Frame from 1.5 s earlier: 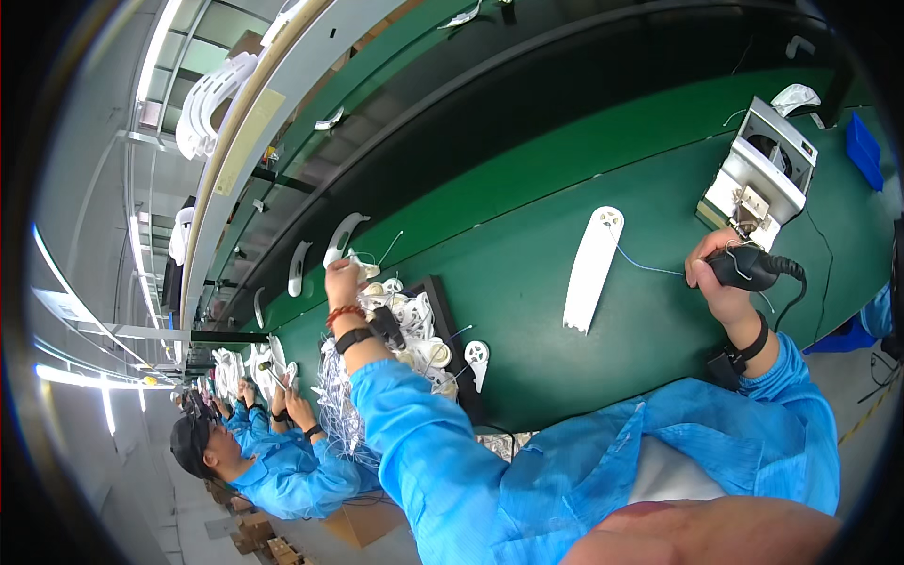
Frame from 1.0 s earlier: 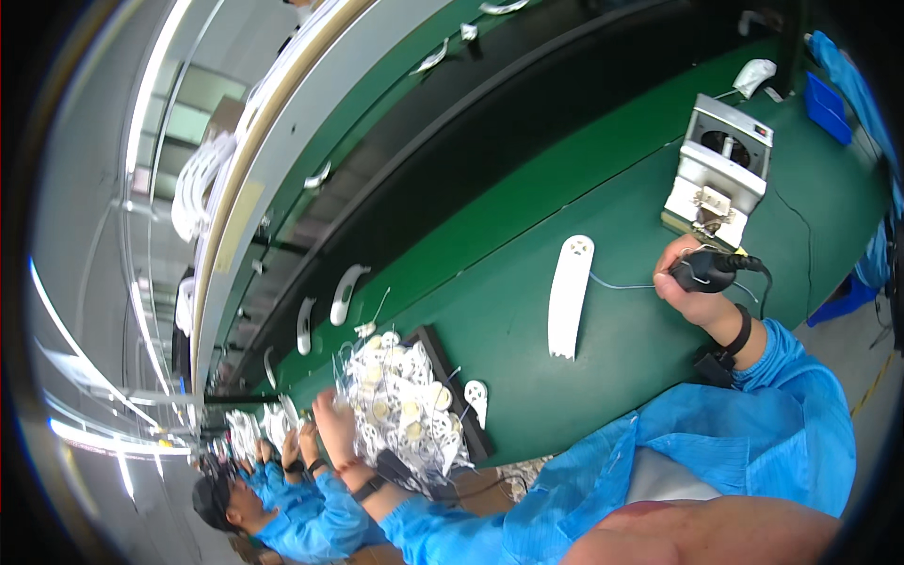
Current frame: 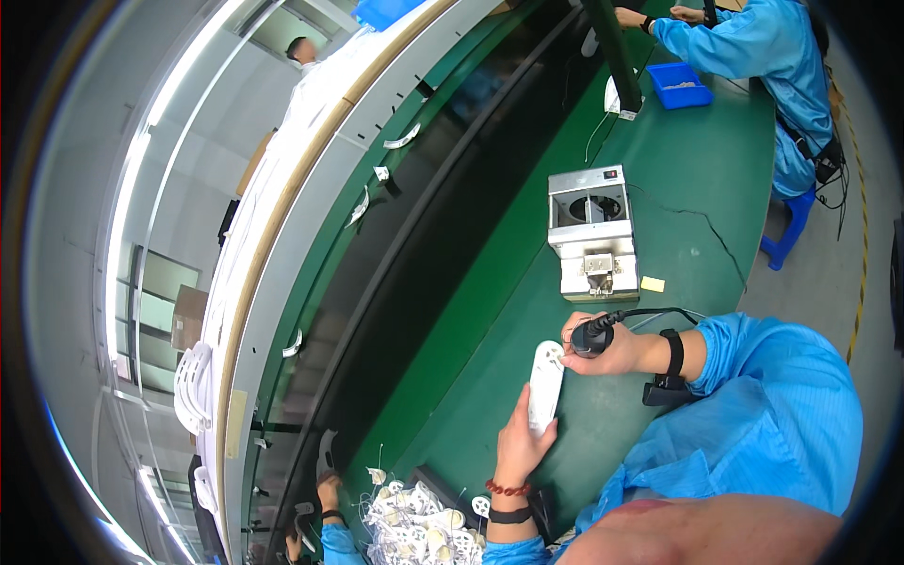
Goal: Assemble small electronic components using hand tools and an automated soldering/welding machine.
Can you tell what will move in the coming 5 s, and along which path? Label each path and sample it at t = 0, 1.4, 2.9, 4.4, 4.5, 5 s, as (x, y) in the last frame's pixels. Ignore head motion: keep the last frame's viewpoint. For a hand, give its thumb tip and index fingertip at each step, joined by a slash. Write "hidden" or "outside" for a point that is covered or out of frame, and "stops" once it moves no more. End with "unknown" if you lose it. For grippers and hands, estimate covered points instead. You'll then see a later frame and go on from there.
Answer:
black electric screwdriver: (593, 336) (708, 432) (560, 343) (607, 228) (603, 229) (597, 231)
long white plastic housing with blue wire: (545, 387) (535, 401) (574, 398) stops
left hand: (551, 421)/(517, 385) (514, 495)/(509, 480) (580, 413)/(571, 384) stops
right hand: (563, 364)/(566, 348) (704, 474)/(681, 488) (555, 382)/(559, 367) (571, 246)/(579, 244) (568, 251)/(575, 247) (562, 255)/(567, 245)

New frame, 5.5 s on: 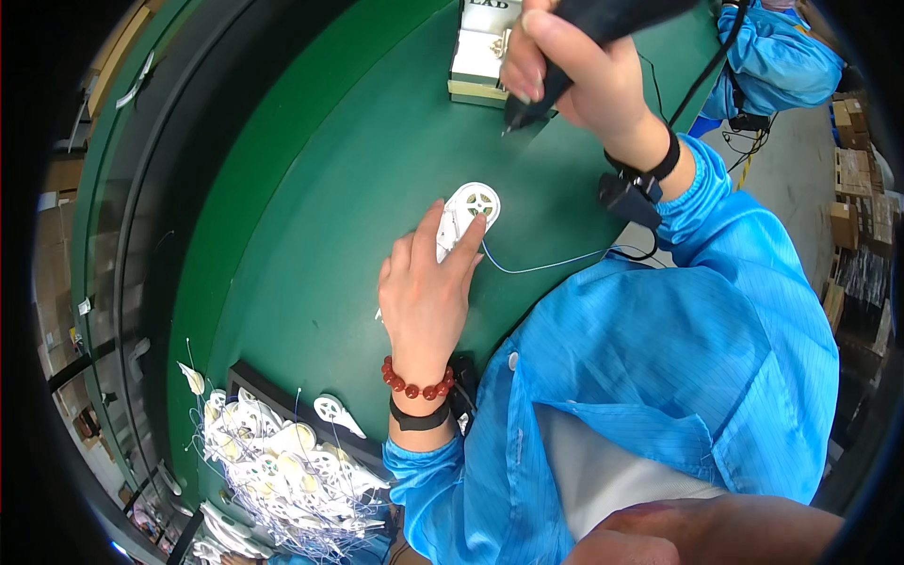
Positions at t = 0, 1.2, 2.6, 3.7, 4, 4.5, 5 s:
black electric screwdriver: (582, 31) (509, 82) (530, 88) (521, 92) (510, 98) (496, 103) (489, 96)
right hand: (532, 28)/(539, 49) (439, 123)/(441, 120) (477, 91)/(457, 109) (447, 127)/(451, 123) (444, 129)/(444, 122) (424, 154)/(432, 144) (413, 158)/(424, 148)

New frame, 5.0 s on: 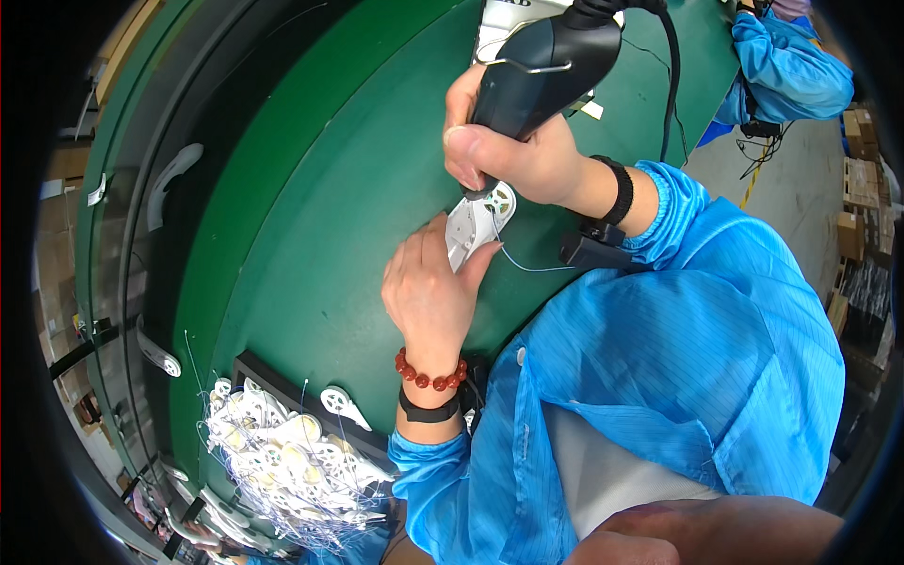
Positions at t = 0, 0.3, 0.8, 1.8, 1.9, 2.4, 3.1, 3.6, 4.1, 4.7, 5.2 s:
black electric screwdriver: (523, 88) (541, 72) (643, 2) (590, 10) (590, 12) (587, 119) (582, 118) (602, 151) (660, 15) (650, 27) (645, 39)
long white plastic housing with blue wire: (468, 232) (466, 232) (463, 235) (467, 236) (467, 235) (468, 231) (471, 229) (472, 231) (469, 230) (461, 242) (454, 251)
right hand: (447, 141)/(457, 133) (471, 121)/(479, 115) outside outside/(547, 9) outside/(550, 15) (521, 152)/(520, 145) (514, 158)/(518, 148) (520, 198)/(528, 181) (601, 2)/(610, 19) (575, 19)/(581, 19) (558, 24)/(571, 25)

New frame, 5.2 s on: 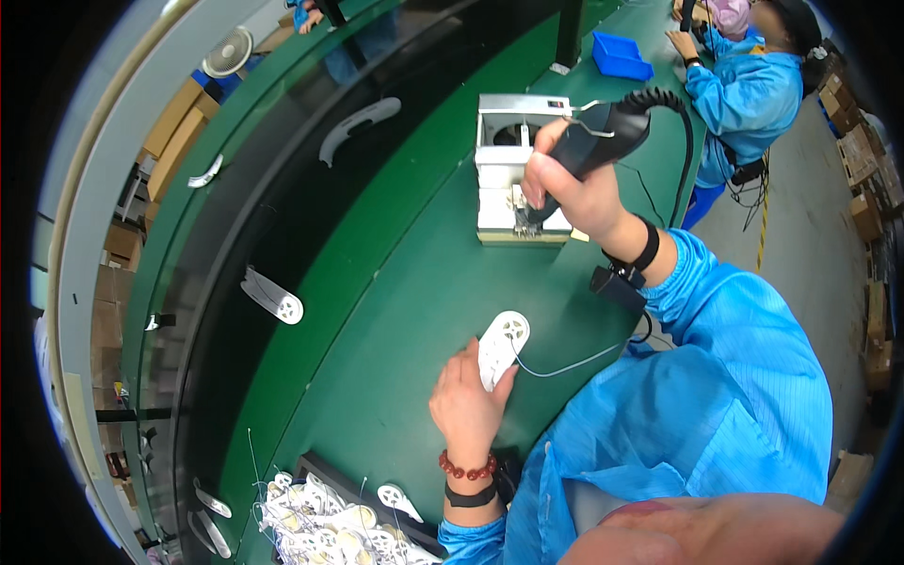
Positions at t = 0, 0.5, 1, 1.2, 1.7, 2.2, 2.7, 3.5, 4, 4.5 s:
black electric screwdriver: (586, 148) (578, 161) (531, 217) (502, 255) (495, 267) (511, 281) (518, 290) (540, 318) (522, 310) (504, 268)
long white plastic housing with blue wire: (497, 353) (501, 356) (482, 363) (486, 375) (494, 371) (498, 372) (492, 373) (488, 377) (491, 375) (490, 366)
left hand: (509, 369)/(473, 342) (514, 372)/(476, 347) (478, 365)/(458, 352) (484, 368)/(462, 356) (480, 366)/(470, 369) (483, 367)/(471, 369) (514, 380)/(480, 361) (506, 379)/(476, 355) (510, 374)/(474, 361) (506, 375)/(470, 349)
right hand: (528, 160)/(538, 157) (527, 179)/(538, 181) (516, 189)/(500, 202) (482, 238)/(468, 255) (467, 273)/(457, 280) (465, 320)/(459, 314) (472, 336)/(473, 325) (485, 380)/(479, 344) (484, 368)/(479, 348) (482, 318)/(476, 303)

